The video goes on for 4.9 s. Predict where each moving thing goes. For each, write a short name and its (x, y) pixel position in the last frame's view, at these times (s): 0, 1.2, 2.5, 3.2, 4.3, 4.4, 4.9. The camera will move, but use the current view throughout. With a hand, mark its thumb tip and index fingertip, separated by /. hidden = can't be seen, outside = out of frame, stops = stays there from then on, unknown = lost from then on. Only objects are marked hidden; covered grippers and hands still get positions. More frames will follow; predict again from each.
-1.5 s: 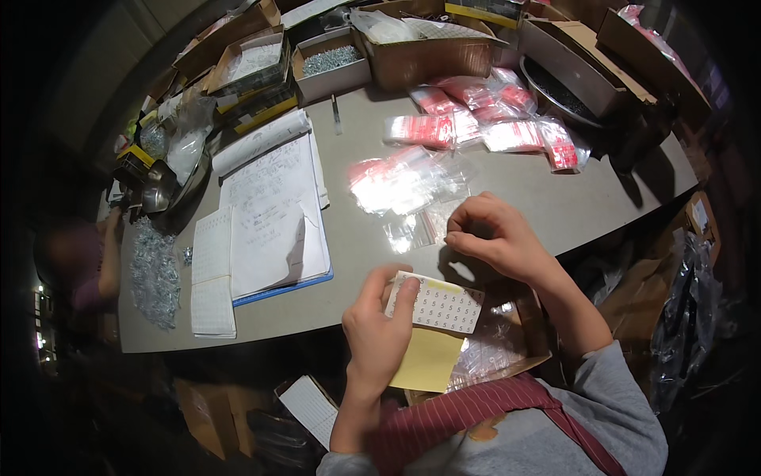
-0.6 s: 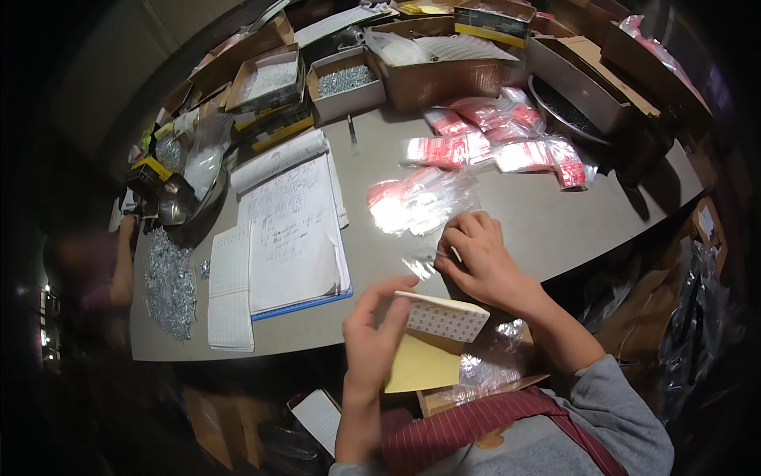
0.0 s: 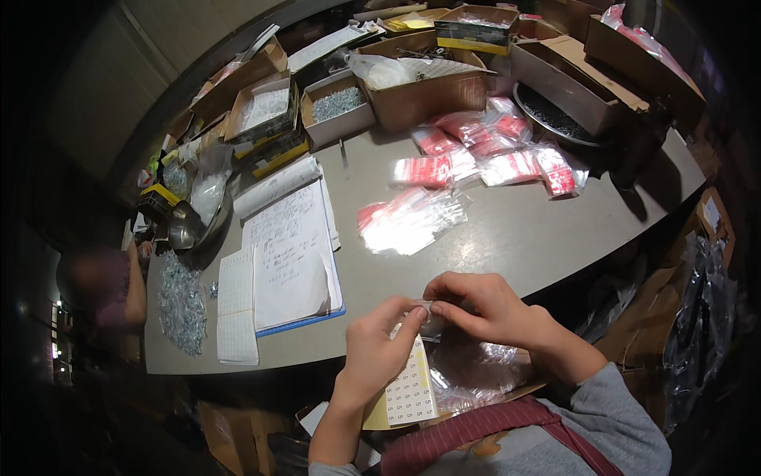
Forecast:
number sticker sheet with yellow backing: (407, 387) (404, 406) (395, 399) (420, 397) (408, 417) (414, 428) (425, 340)
small clear zip bag: (430, 320) (444, 332) (452, 341) (463, 295) (448, 338) hidden hidden
left hand: (420, 311)/(419, 304) (443, 331)/(440, 339) (445, 327)/(445, 350) (440, 311)/(440, 298) (453, 347)/(451, 343) (468, 364)/(466, 358) (384, 286)/(386, 275)
right hand: (447, 313)/(433, 296) (454, 342)/(442, 335) (463, 363)/(442, 356) (492, 252)/(442, 291) (478, 305)/(477, 300) (474, 300)/(472, 297) (459, 333)/(446, 292)

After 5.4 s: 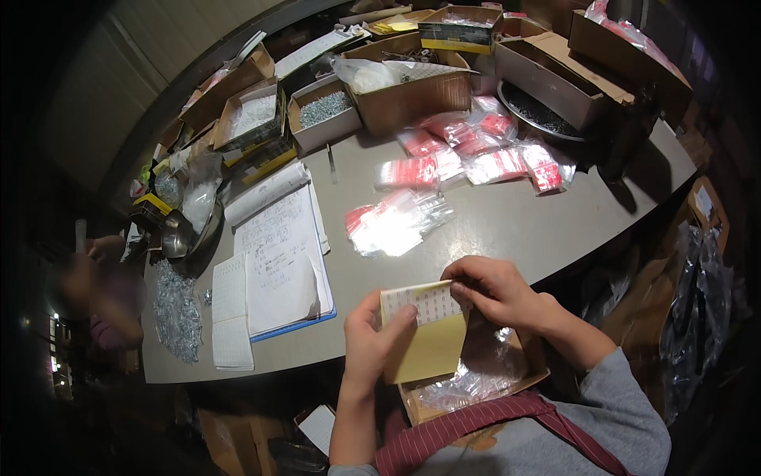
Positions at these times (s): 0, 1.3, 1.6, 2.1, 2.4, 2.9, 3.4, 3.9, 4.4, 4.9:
number sticker sheet with yellow backing: (424, 330) (428, 331) (430, 321) (430, 319) (434, 328) (440, 346) (435, 352) (438, 383) (435, 362) (436, 370)
small clear zip bag: hidden (436, 210) (436, 210) (429, 206) (455, 220) (457, 286) (456, 287) hidden hidden hidden
small clear zip bag: hidden hidden hidden hidden hidden (450, 221) (458, 230) (454, 244) (449, 260) (453, 274)
left hand: (412, 308)/(409, 293) (405, 286)/(402, 287) (405, 287)/(400, 286) (409, 288)/(402, 284) (418, 298)/(411, 291) (448, 321)/(442, 311) (435, 330)/(429, 318) (421, 364)/(431, 354) (428, 336)/(423, 330) (438, 337)/(428, 330)
right hand: (459, 292)/(449, 278) (467, 301)/(451, 294) (445, 198)/(446, 192) (441, 202)/(441, 193) (465, 221)/(476, 206) (455, 222)/(457, 215) (469, 231)/(477, 203) (458, 279)/(450, 259) (472, 303)/(465, 270) (474, 271)/(453, 256)

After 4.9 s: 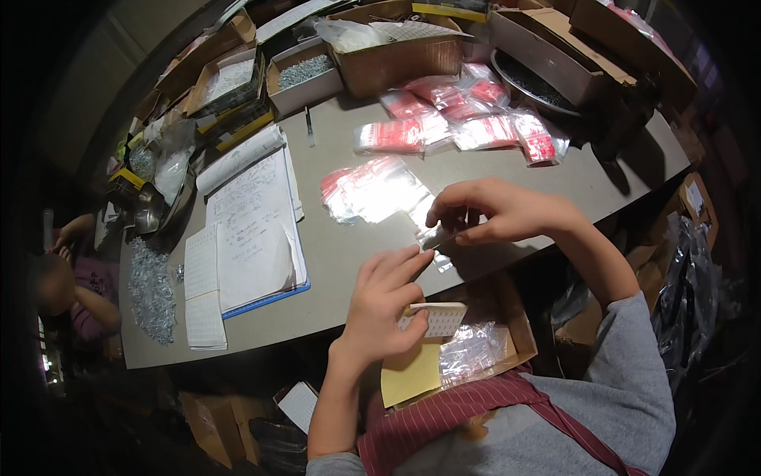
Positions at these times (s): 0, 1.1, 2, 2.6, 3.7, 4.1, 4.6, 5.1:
number sticker sheet with yellow backing: (419, 349) (420, 350) (417, 343) (428, 325) (423, 317) (424, 317) (435, 313) (434, 314)
small clear zip bag: (438, 244) (447, 260) hidden hidden hidden hidden hidden hidden
left hand: (420, 313)/(409, 305) (415, 321)/(406, 315) (405, 317)/(407, 308) (406, 293)/(403, 289) (395, 277)/(397, 279) (384, 265)/(393, 280) (390, 267)/(393, 279) (392, 272)/(395, 278)
right hand: (461, 242)/(437, 225) (474, 287)/(462, 269) (476, 299)/(464, 284) (455, 308)/(431, 287) (426, 288)/(413, 268) (427, 287)/(400, 265) (437, 244)/(429, 233) (435, 209)/(449, 194)

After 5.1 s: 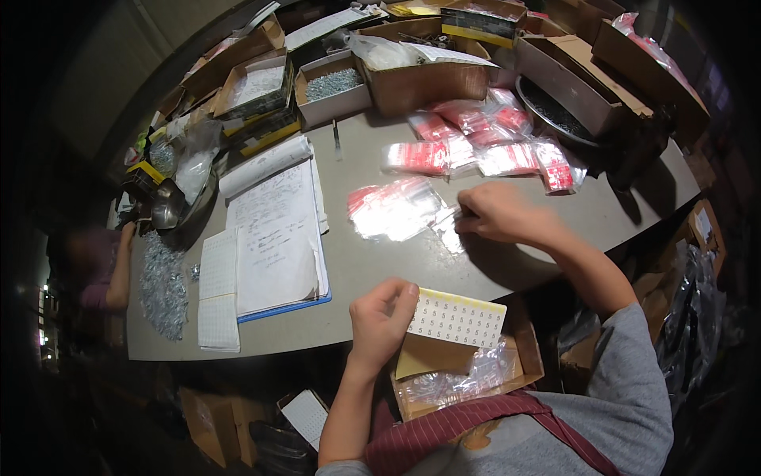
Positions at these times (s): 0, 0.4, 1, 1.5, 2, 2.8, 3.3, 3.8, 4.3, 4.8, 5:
number sticker sheet with yellow backing: (449, 332) (454, 338) (449, 345) (432, 349) (432, 342) (429, 339) (443, 312) (454, 327) (432, 315) stops
small clear zip bag: (449, 231) (461, 245) (458, 241) (448, 227) (463, 242) hidden hidden hidden hidden hidden hidden
left hand: (413, 289)/(414, 295) (424, 298)/(426, 294) (404, 296)/(413, 302) (384, 290)/(406, 289) (383, 286)/(402, 291) (374, 281)/(395, 283) (367, 269)/(392, 262) (401, 295)/(412, 280) (411, 290)/(402, 265) (406, 290)/(405, 284) (411, 288)/(409, 284)
right hand: (456, 231)/(470, 216) (482, 282)/(495, 267) (473, 241)/(478, 222) (454, 239)/(463, 216) (475, 243)/(465, 229) (493, 339)/(462, 288) (481, 280)/(452, 267) (476, 267)/(445, 265) (485, 301)/(440, 275) (448, 281)/(448, 276) (445, 280)/(444, 264)

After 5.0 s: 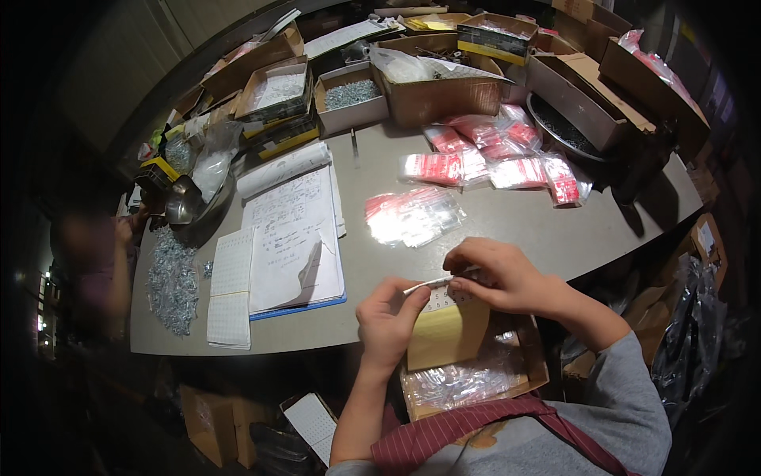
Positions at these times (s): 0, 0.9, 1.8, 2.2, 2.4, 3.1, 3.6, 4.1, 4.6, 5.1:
number sticker sheet with yellow backing: (447, 321) (445, 333) (446, 320) (449, 328) (448, 341) (418, 342) (446, 325) (445, 327) (449, 323) (450, 322)
small clear zip bag: hidden hidden (458, 240) (455, 248) (476, 273) (476, 292) hidden hidden hidden hidden
small clear zip bag: hidden hidden hidden hidden (460, 235) (460, 235) (460, 235) (460, 235) (454, 228) (454, 288)
left hand: (424, 292)/(422, 289) (421, 288)/(418, 292) (424, 285)/(421, 287) (421, 298)/(421, 297) (405, 312)/(406, 306) (373, 295)/(376, 298) (418, 288)/(414, 292) (421, 287)/(415, 294) (428, 288)/(421, 291) (429, 291)/(426, 293)
right hand: (457, 285)/(456, 270) (456, 295)/(446, 284) (476, 230)/(480, 219) (466, 233)/(463, 226) (489, 261)/(487, 255) (486, 286)/(489, 267) (471, 290)/(468, 271) (472, 292)/(468, 277) (464, 230)/(467, 219) (461, 214)/(448, 198)

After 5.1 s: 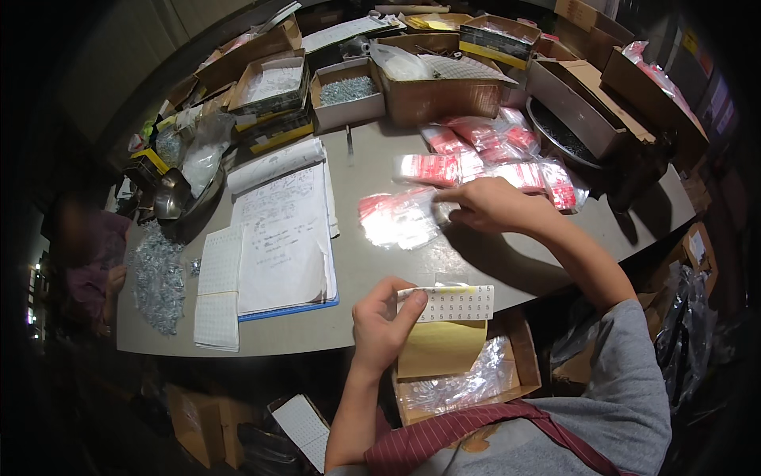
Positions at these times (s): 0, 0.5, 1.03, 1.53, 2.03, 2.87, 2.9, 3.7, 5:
number sticker sheet with yellow backing: (445, 327) (451, 342) (448, 371) (449, 370) (447, 336) (441, 341) (444, 342) (449, 324) (447, 334)
small clear zip bag: (449, 269) (449, 269) (449, 269) (449, 309) hidden hidden hidden hidden hidden
small clear zip bag: hidden (464, 230) (481, 266) hidden hidden hidden hidden hidden hidden
small clear zip bag: hidden hidden hidden hidden hidden hidden hidden (447, 220) (477, 233)
left hand: (423, 296)/(420, 297) (435, 316)/(430, 315) (420, 347)/(419, 338) (421, 346)/(419, 340) (429, 307)/(426, 306) (415, 290)/(409, 303) (416, 289)/(410, 303) (417, 291)/(413, 301) (401, 304)/(403, 309)
right hand: (456, 218)/(443, 201) (482, 232)/(475, 224) (491, 261)/(496, 238) (488, 317)/(461, 303) (481, 313)/(456, 288) (455, 310)/(438, 288) (453, 310)/(441, 291) (460, 231)/(468, 213) (497, 251)/(502, 216)

